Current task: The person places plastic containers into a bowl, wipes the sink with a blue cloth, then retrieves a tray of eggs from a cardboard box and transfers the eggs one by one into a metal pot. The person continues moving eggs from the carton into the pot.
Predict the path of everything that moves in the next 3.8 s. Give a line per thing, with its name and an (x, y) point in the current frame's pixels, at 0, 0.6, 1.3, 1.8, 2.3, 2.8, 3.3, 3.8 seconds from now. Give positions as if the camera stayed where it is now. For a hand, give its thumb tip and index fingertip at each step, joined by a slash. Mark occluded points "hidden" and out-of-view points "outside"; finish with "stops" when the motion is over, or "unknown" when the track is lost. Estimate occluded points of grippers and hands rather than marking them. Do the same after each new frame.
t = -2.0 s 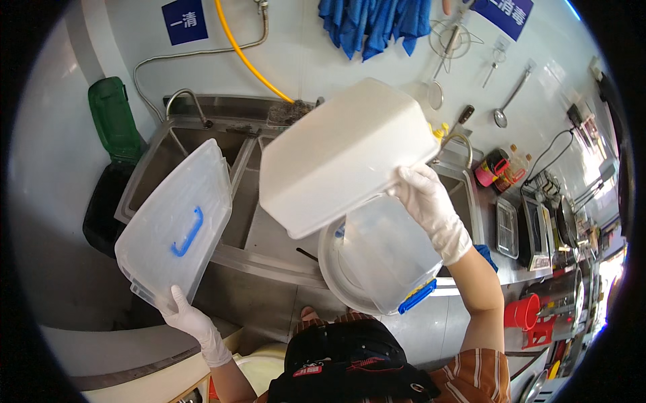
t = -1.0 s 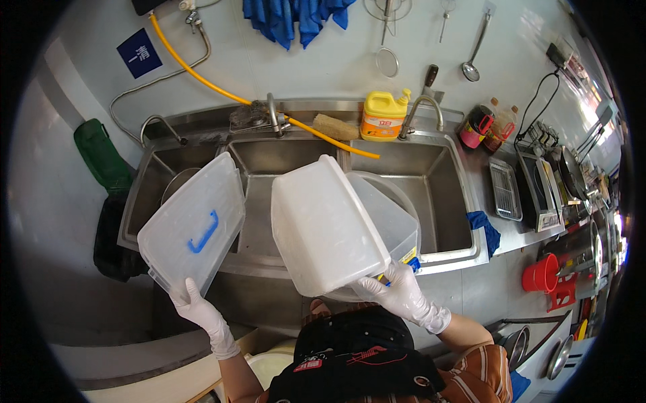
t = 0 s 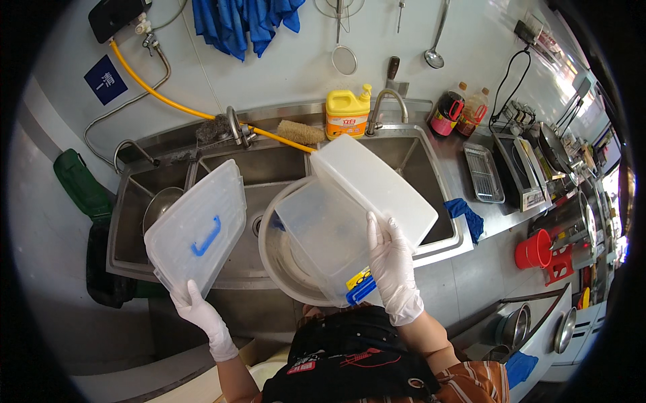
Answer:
white plastic container: (373, 191) (351, 210) (351, 210) (351, 205) (346, 223) (367, 220) (448, 250) (523, 335)
clear lid with blue handle: (199, 232) (232, 233) (228, 270) (295, 274) (280, 286) (269, 230) (362, 195) (494, 273)
clear plastic box with blue latch: (323, 242) (323, 242) (323, 242) (332, 249) (362, 287) (355, 284) (405, 305) (476, 350)
large round basin: (293, 252) (293, 252) (295, 256) (273, 223) (382, 231) (372, 208) (442, 245) (507, 344)
left hand: (189, 281)/(182, 278) (214, 285)/(205, 282) (225, 331)/(211, 322) (286, 312)/(287, 298) (273, 281)/(275, 275) (346, 239)/(345, 237) (410, 259)/(409, 258) (472, 292)/(470, 292)
right hand: (396, 218)/(388, 213) (452, 227)/(447, 218) (410, 213)/(400, 217) (400, 206)/(389, 214) (376, 216)/(367, 220) (383, 223)/(377, 216) (435, 264)/(438, 252) (496, 355)/(501, 349)

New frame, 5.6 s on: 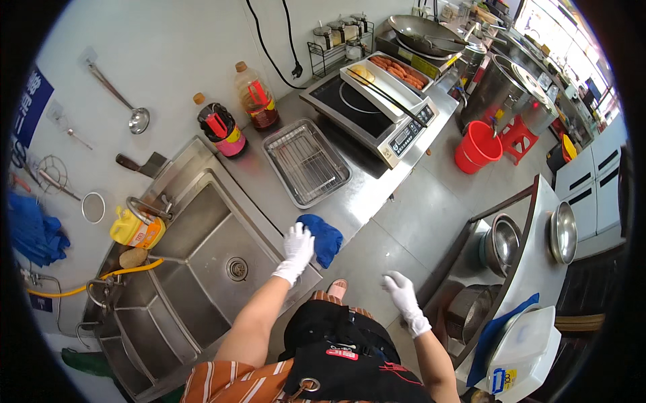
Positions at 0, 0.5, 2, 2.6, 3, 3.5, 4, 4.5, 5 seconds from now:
blue wiping cloth: (321, 238) (379, 251) (496, 163) (514, 161) (507, 195) (519, 206) (476, 198) (436, 195) (422, 216)
shallow steel bowl: (563, 232) (563, 232) (563, 232) (563, 232) (563, 232) (563, 232) (541, 266) (550, 213) (484, 123)
left hand: (314, 240)/(307, 231) (372, 255)/(377, 250) (483, 175)/(488, 176) (516, 149)/(523, 156) (506, 183)/(511, 176) (514, 214)/(518, 212) (471, 210)/(471, 208) (437, 207)/(434, 202) (436, 214)/(429, 204)
right hand: (385, 279)/(382, 276) (369, 264)/(374, 256) (511, 151)/(508, 142) (517, 146)/(521, 146) (523, 162)/(526, 162) (544, 230)/(541, 231) (525, 283)/(523, 282) (541, 241)/(541, 240) (510, 159)/(506, 156)

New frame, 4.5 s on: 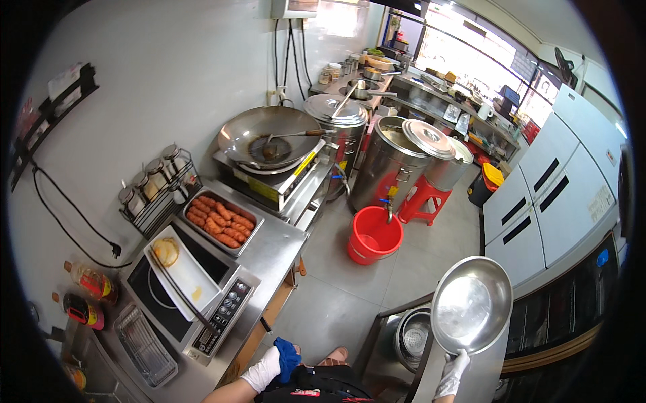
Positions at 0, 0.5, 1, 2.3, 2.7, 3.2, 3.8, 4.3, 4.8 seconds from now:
blue wiping cloth: (287, 358) outside outside hidden hidden hidden hidden hidden hidden
shallow steel bowl: (471, 305) (340, 261) (162, 382) outside outside outside outside outside outside
left hand: (296, 364)/(291, 360) (266, 402)/(261, 388) outside unknown
right hand: (458, 349)/(458, 345) (378, 309)/(374, 304) (212, 381)/(204, 369) outside outside outside outside outside outside

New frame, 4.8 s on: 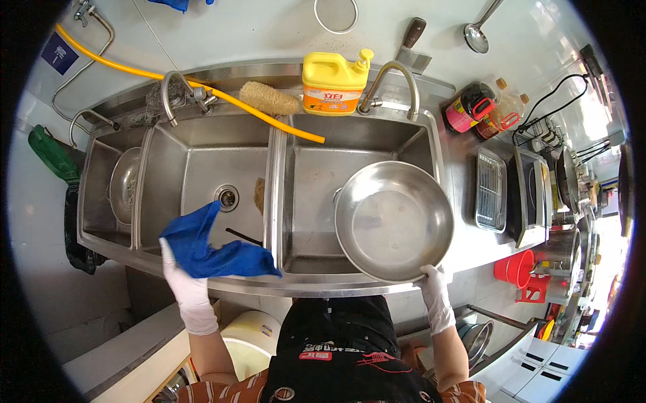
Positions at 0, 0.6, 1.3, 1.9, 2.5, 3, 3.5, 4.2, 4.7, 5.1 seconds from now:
blue wiping cloth: (212, 250) (238, 282) (179, 275) (161, 292) (408, 363) (474, 331) (481, 320) (498, 296) (478, 249) (482, 242)
shallow steel bowl: (394, 222) (406, 214) (323, 236) (293, 272) (318, 285) (318, 285) (318, 285) (318, 285) (318, 285) hidden
left hand: (162, 240)/(180, 225) (200, 269)/(223, 262) (136, 272)/(149, 257) (119, 280)/(116, 252) (437, 393)/(445, 371) (472, 301)/(466, 297) (482, 307)/(476, 315) (500, 280)/(495, 286) (477, 236)/(471, 228) (518, 258)/(515, 257)
right hand: (422, 266)/(418, 262) (436, 261)/(430, 259) (367, 280)/(362, 278) (296, 291)/(298, 284) (366, 347)/(361, 336) (481, 338)/(479, 330) (487, 319)/(485, 314) (496, 304)/(491, 300) (494, 290)/(489, 290) (502, 310)/(499, 308)

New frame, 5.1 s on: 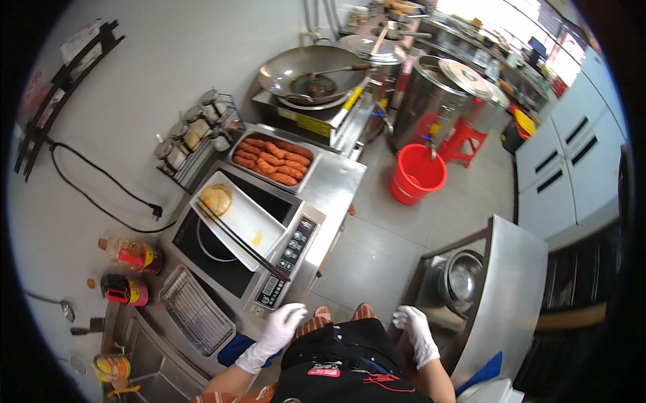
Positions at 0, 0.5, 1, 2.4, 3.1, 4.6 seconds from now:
left hand: (300, 312)/(303, 306) (349, 258)/(351, 255) (366, 209)/(369, 210) (443, 160)/(440, 163) (497, 161)/(492, 165) (567, 284)/(565, 288)
right hand: (405, 308)/(399, 309) (445, 265)/(438, 269) (444, 243)/(438, 246) (490, 220)/(487, 225) (497, 298)/(493, 299) (491, 277)/(486, 274)

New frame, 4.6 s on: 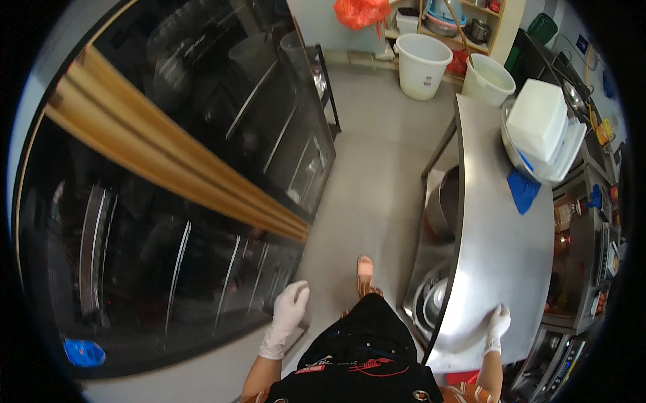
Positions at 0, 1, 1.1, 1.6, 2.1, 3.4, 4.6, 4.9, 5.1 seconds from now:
left hand: (306, 291)/(304, 284) (323, 56)/(348, 57) (329, 53)/(351, 52) (323, 56)/(328, 54) (301, 38)/(306, 36) (204, 67)/(206, 63) (179, 118)/(187, 118) (185, 123)/(192, 123) (190, 124)/(194, 124)
right hand: (500, 306)/(501, 308) (428, 78)/(405, 83) (424, 68)/(402, 75) (370, 34)/(366, 37) (322, 25)/(319, 29) (231, 48)/(229, 50) (170, 114)/(172, 115) (170, 124)/(174, 123) (173, 120)/(176, 119)

